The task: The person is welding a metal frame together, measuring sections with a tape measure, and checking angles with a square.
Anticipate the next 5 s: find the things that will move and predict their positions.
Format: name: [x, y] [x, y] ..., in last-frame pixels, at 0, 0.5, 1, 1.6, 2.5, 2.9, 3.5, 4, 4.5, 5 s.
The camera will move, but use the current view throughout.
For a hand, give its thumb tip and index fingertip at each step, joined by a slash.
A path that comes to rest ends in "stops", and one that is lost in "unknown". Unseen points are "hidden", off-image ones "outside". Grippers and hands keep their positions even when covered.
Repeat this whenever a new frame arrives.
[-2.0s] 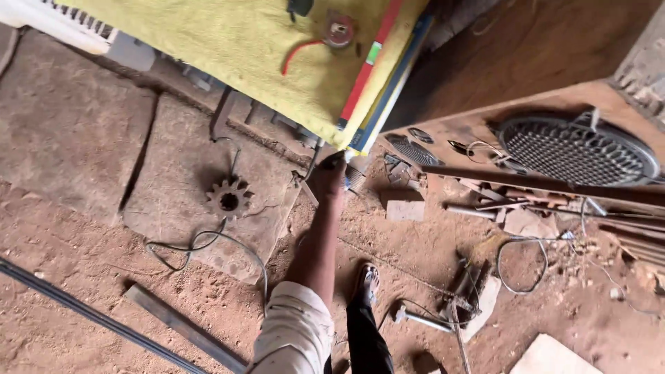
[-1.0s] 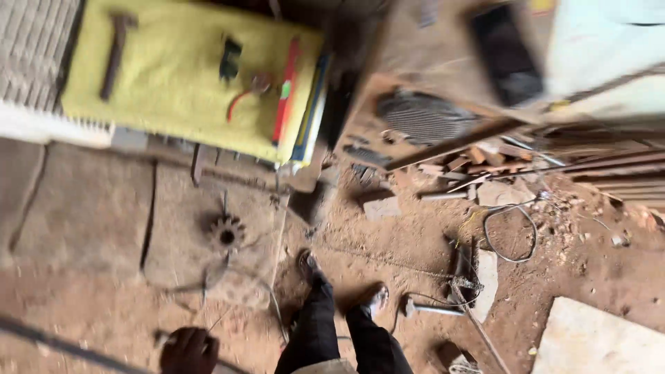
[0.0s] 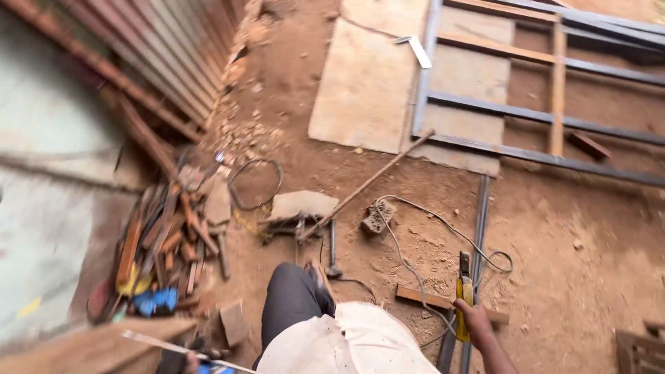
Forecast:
yellow welding electrode holder: [463, 296] [634, 359] outside [654, 236] [536, 97] [455, 10] [497, 50] [512, 63] [457, 182] [375, 185]
thin welding electrode rod: hidden hidden [525, 131] outside outside outside outside outside [620, 86] [442, 196]
blue and white tape measure: hidden hidden hidden hidden hidden hidden hidden hidden outside [459, 47]
right hand: [456, 301]/[462, 299] [622, 359]/[617, 349] outside [591, 254]/[620, 269] [492, 118]/[508, 135] [425, 38]/[424, 52] [456, 72]/[457, 88] [464, 80]/[469, 101] [440, 172]/[438, 195] [369, 181]/[368, 192]

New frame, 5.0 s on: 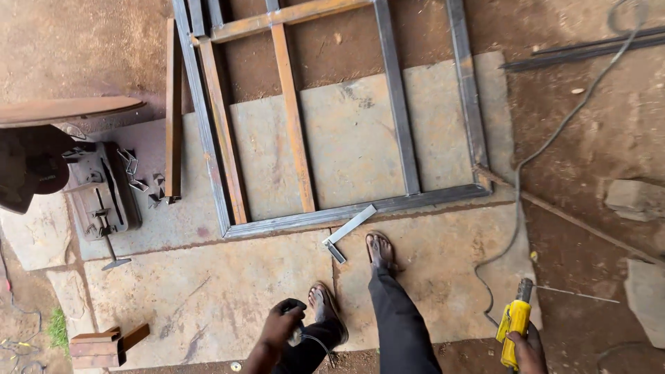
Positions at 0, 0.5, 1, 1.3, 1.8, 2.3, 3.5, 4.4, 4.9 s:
yellow welding electrode holder: [515, 322] [514, 301] [488, 265] stops
thin welding electrode rod: [577, 294] [566, 300] [558, 257] stops
blue and white tape measure: [294, 332] [376, 282] [435, 244] [427, 238] [488, 205] [491, 196] [492, 195] [492, 194] [485, 198]
rusty square steel tube: [294, 117] [294, 117] [294, 117] [294, 117] [294, 117] [294, 117] [294, 117] [294, 117] [339, 166]
left hand: [301, 308]/[304, 306] [377, 272]/[380, 273] [428, 246]/[429, 236] [411, 235]/[408, 231] [355, 238]/[354, 239] [358, 238]/[356, 240] [369, 242]/[361, 241] [357, 238]/[356, 236] [352, 229]/[345, 217]
right hand: [511, 329]/[516, 314] [495, 299]/[518, 301] [435, 250]/[437, 239] [428, 244]/[429, 228] [484, 210]/[483, 201] [492, 206]/[484, 198] [492, 204]/[488, 193] [490, 204]/[485, 194] [488, 207]/[486, 197]

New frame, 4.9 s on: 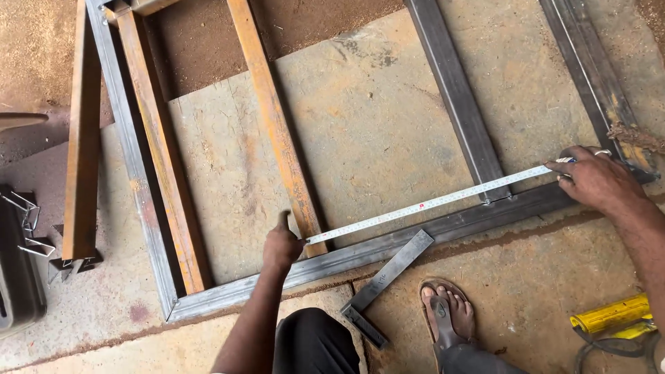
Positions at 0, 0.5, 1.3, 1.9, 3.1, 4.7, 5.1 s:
blue and white tape measure: [574, 161] [582, 166] [587, 160] [601, 180] [582, 174] hidden hidden
rusty square steel tube: [275, 119] [279, 139] [297, 167] [296, 160] [304, 165] [301, 161] [321, 168]
left hand: [304, 241]/[292, 218] [303, 241]/[320, 209] [314, 269]/[325, 223] [326, 245]/[319, 195] [329, 258]/[312, 200] [324, 228]/[332, 188] [343, 238]/[350, 199]
right hand: [561, 186]/[553, 168] [567, 188]/[554, 171] [574, 190]/[563, 173] [594, 198]/[584, 184] [567, 200]/[562, 184] unknown

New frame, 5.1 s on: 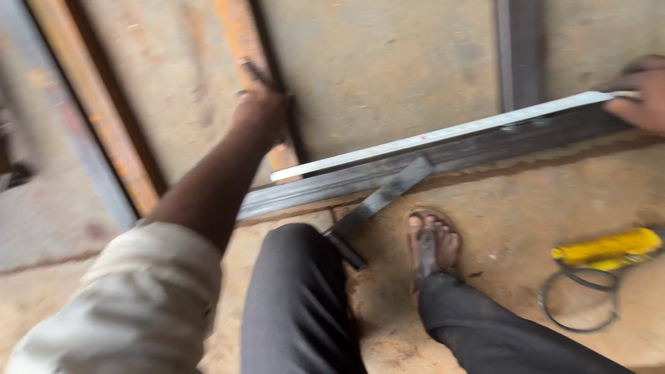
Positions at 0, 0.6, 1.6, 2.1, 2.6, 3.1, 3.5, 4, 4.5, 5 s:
blue and white tape measure: hidden [618, 90] [617, 77] [629, 74] [643, 71] [656, 67] [654, 70] [660, 65] outside [650, 65]
rusty square steel tube: [245, 47] [238, 78] [241, 78] [250, 46] [274, 66] [259, 83] [274, 96] [269, 95] [269, 85] [265, 70]
left hand: [278, 147]/[289, 94] [269, 175]/[274, 117] [272, 183]/[271, 125] [283, 141]/[281, 101] [298, 145]/[301, 102] [286, 172]/[284, 116] [295, 178]/[294, 121] [288, 178]/[288, 122] [292, 175]/[293, 121] [295, 174]/[296, 119]

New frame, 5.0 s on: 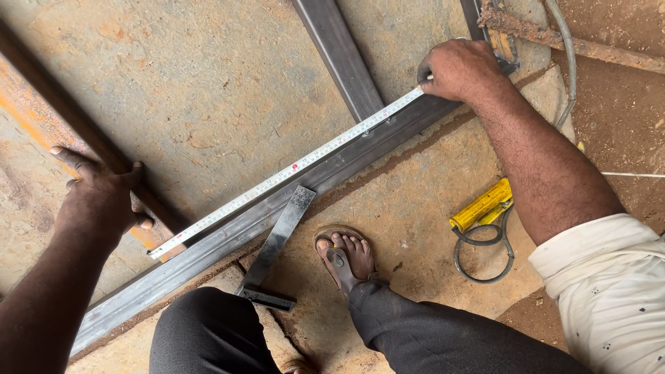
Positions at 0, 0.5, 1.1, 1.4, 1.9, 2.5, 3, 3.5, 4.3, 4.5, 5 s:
yellow welding electrode holder: [483, 206] [483, 206] [483, 206] [474, 208] [478, 216] [486, 230] [455, 257] [471, 242] [492, 269] [480, 277] [480, 282]
thin welding electrode rod: [634, 175] hidden hidden hidden hidden [332, 228] [304, 252] [315, 229] [336, 255] [323, 264] [318, 269]
blue and white tape measure: [435, 77] [434, 155] [335, 321] stops
rusty square steel tube: [47, 125] [64, 133] stops
left hand: [148, 226]/[138, 162] [144, 203]/[149, 125] [130, 207]/[119, 117] [138, 196]/[105, 99] [130, 198]/[100, 96] [137, 179]/[115, 108] [138, 188]/[119, 118] [140, 182]/[122, 118] [155, 180]/[138, 119] [155, 187]/[139, 121] [162, 193]/[146, 120]
right hand: [425, 91]/[428, 81] [438, 149]/[433, 133] [394, 233]/[404, 224] [443, 221]/[480, 234] unknown

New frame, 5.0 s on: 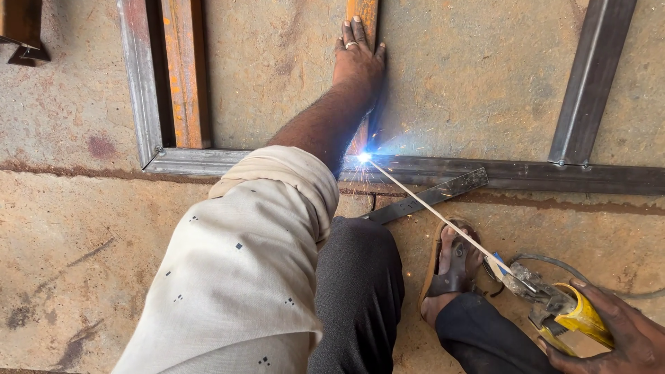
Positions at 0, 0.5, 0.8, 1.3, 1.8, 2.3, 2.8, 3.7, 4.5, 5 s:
yellow welding electrode holder: [572, 315] [567, 316] [571, 318] [568, 314] [561, 310] [560, 308] [573, 307] [571, 306] [568, 302] [588, 305]
thin welding electrode rod: [450, 224] [447, 224] [449, 227] [447, 222] [447, 224] [445, 222] [454, 217] [450, 218] [450, 216] [464, 215]
left hand: [362, 104]/[383, 38] [365, 84]/[380, 41] [366, 81]/[380, 41] [361, 97]/[383, 37] [361, 95]/[381, 41] [359, 84]/[380, 37] [357, 107]/[385, 34] [355, 106]/[384, 35] [365, 75]/[387, 31] [362, 89]/[391, 24]
right hand: [551, 348]/[578, 285] [547, 348]/[573, 282] [548, 349]/[575, 284] [546, 349]/[573, 281] [542, 343]/[568, 277] [538, 343]/[565, 276] [545, 340]/[577, 277] [550, 341]/[577, 276] [557, 336]/[572, 275] [556, 333]/[576, 273]

